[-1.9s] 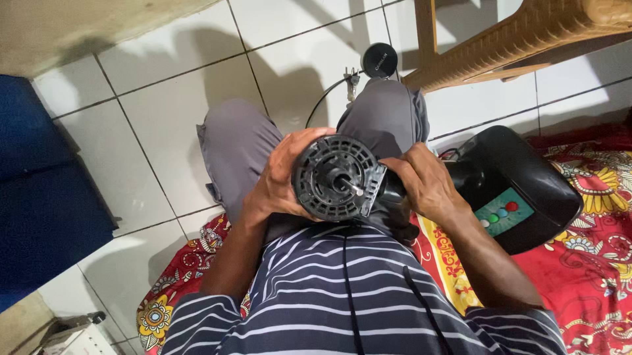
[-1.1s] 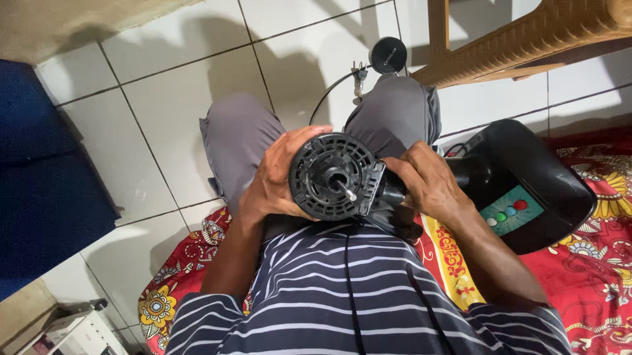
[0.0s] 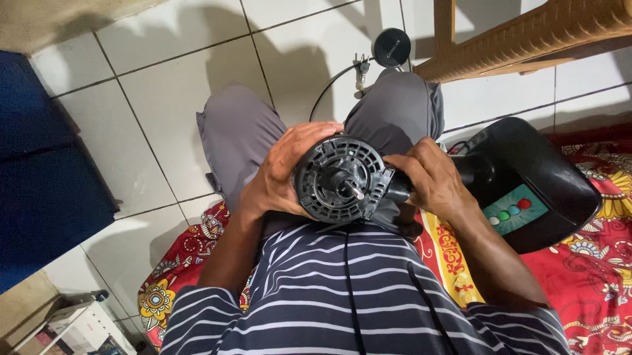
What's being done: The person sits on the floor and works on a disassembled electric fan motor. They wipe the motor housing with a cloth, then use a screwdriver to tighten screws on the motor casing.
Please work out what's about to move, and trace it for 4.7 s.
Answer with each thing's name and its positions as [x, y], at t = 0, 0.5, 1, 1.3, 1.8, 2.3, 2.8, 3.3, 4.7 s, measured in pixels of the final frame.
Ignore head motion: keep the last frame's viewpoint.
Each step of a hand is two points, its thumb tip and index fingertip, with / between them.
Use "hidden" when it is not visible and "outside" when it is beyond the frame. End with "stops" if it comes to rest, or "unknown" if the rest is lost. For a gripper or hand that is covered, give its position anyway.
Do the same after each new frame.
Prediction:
black electric fan body (motor, neck and base): [344, 179] [341, 175] [342, 176] [344, 168] [347, 161] [318, 164] [340, 150] [322, 168] [315, 171]
left hand: [339, 214]/[332, 133] [335, 212]/[330, 128] [335, 218]/[330, 129] [301, 218]/[280, 106] [255, 176]/[274, 144] [386, 207]/[369, 178] [412, 201]/[409, 180] [391, 224]/[397, 194] [385, 218]/[386, 197]
right hand: [405, 181]/[384, 154] [407, 183]/[386, 154] [405, 181]/[384, 152] [389, 176]/[380, 142] [380, 176]/[381, 137] [359, 181]/[362, 145] [366, 196]/[378, 148] [425, 156]/[405, 134] [340, 210]/[302, 193]

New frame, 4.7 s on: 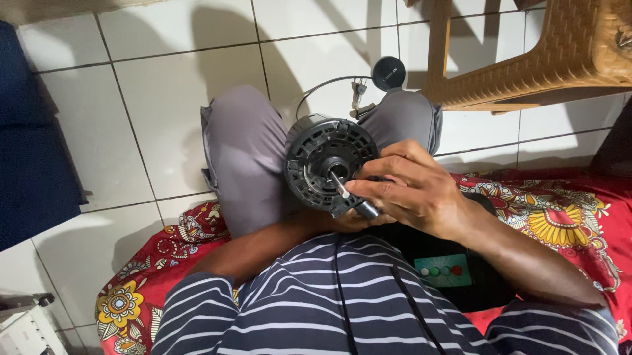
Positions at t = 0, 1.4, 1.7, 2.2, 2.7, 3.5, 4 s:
black electric fan body (motor, neck and base): [333, 167] [331, 165] [330, 166] [334, 166] [336, 163] [329, 161] [324, 155]
left hand: [389, 221]/[390, 201] [390, 222]/[379, 212] [390, 220]/[384, 207] [386, 220]/[387, 212] [386, 217]/[387, 190] [373, 214]/[379, 191] [355, 184]/[365, 181]
right hand: [364, 202]/[338, 178] [362, 202]/[333, 182] [351, 205]/[315, 180] [360, 197]/[364, 191] [358, 185]/[358, 178] [352, 191]/[362, 177] [352, 182]/[365, 179]

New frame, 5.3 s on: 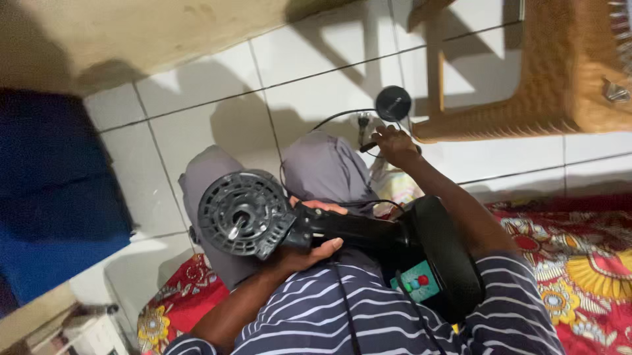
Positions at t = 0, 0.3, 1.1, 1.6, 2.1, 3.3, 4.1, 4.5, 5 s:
black electric fan body (motor, neck and base): [249, 214] [254, 207] [273, 215] [282, 206] [279, 207] [282, 201] [284, 196] [283, 200] [285, 195]
black-handled screwdriver: [369, 146] [371, 149] [331, 283] [279, 289] [275, 290] [246, 283] [283, 260] [245, 274] [279, 255]
left hand: [338, 243]/[339, 216] [342, 232]/[345, 210] [331, 274]/[338, 250] [333, 275]/[332, 240] [331, 278]/[327, 250] [328, 271]/[332, 243] [328, 269]/[334, 239] [328, 271]/[332, 239] [329, 269]/[338, 242]
right hand: [378, 145]/[371, 135] [372, 151]/[371, 143] [326, 284]/[323, 265] [280, 294]/[269, 277] [277, 293]/[267, 278] [260, 300]/[247, 290] [284, 269]/[302, 263] [260, 288]/[247, 280] [288, 267]/[296, 252]

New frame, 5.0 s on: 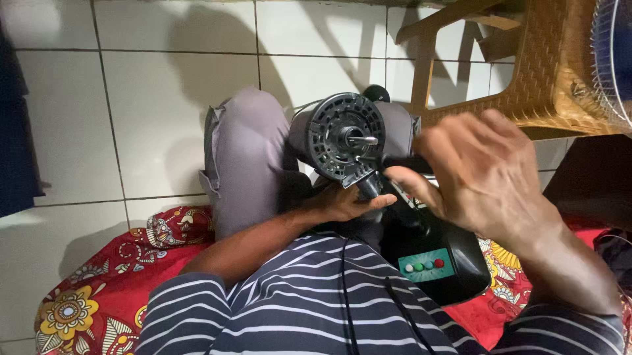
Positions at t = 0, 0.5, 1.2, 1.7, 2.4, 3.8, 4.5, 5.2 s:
black electric fan body (motor, neck and base): [346, 136] [346, 136] [348, 125] [409, 87] [391, 94] [388, 97] [385, 110] [375, 104]
black-handled screwdriver: [399, 163] [398, 161] [407, 147] [486, 132] [456, 132] [455, 139] [446, 151] [431, 146]
left hand: [391, 204]/[391, 184] [391, 205]/[391, 181] [397, 199]/[398, 176] [435, 185]/[443, 165] [424, 178]/[431, 151] [418, 179]/[413, 163] [418, 187]/[421, 161] [417, 183]/[421, 161]
right hand: [403, 176]/[433, 152] [404, 169]/[433, 147] [404, 157]/[447, 134] [504, 158]/[528, 123] [473, 136]/[515, 137] [438, 142]/[478, 135] [451, 171]/[473, 151] [424, 166]/[470, 160]

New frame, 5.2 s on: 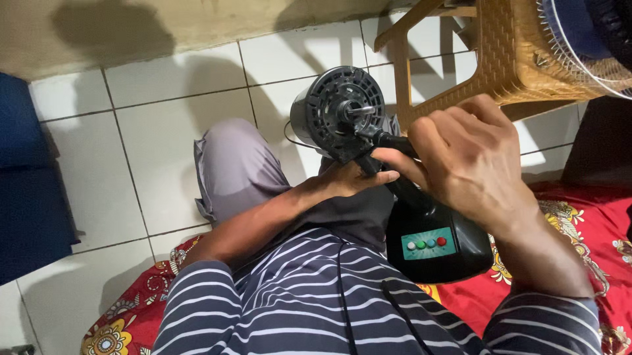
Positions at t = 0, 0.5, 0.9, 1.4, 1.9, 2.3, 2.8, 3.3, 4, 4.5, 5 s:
black electric fan body (motor, neck and base): [344, 112] [345, 112] [344, 112] [345, 113] [347, 115] [344, 118] [376, 130] [389, 130] [388, 131] [386, 136] [378, 143]
black-handled screwdriver: [389, 141] [389, 140] [391, 144] [391, 140] [393, 141] [391, 149] [536, 130] [537, 111] [524, 108] [527, 109] [518, 114]
left hand: [396, 180]/[399, 158] [395, 177]/[395, 150] [394, 180]/[390, 151] [396, 180]/[395, 160] [397, 182]/[397, 154] [395, 185]/[398, 168] [417, 199]/[424, 182] [424, 198]/[431, 184] [425, 200]/[432, 183] [428, 201]/[435, 186] [424, 206]/[433, 189]
right hand: [387, 161]/[428, 148] [385, 160]/[413, 136] [392, 166]/[393, 129] [394, 157]/[433, 146] [395, 155]/[414, 132] [388, 168]/[416, 152] [555, 101]/[551, 94] [535, 92]/[549, 72] [531, 92]/[538, 88] [526, 89]/[538, 93] [521, 100]/[533, 98]

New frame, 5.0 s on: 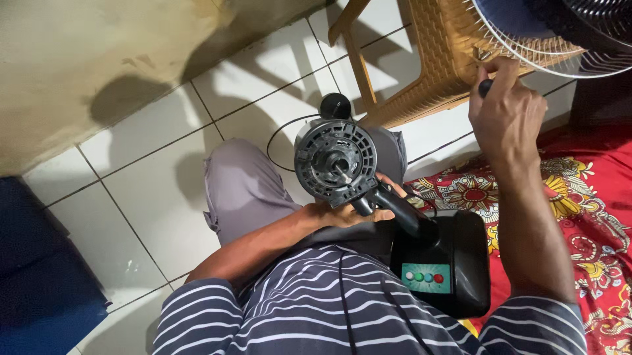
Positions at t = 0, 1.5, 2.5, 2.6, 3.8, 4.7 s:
black electric fan body (motor, neck and base): [337, 162] [332, 186] [329, 186] [327, 185] [328, 177] [332, 177]
black-handled screwdriver: [486, 89] [406, 174] [380, 198] [378, 196] [379, 129] [368, 152]
left hand: [395, 217]/[403, 196] [369, 225]/[380, 203] [363, 210]/[380, 214] [360, 197]/[381, 204] [375, 213]/[380, 187] [373, 222]/[374, 200]
right hand: [486, 72]/[499, 67] [379, 187]/[373, 184] [384, 211]/[367, 202] [380, 211]/[362, 171] [352, 138]/[344, 128] [329, 154]/[321, 127]

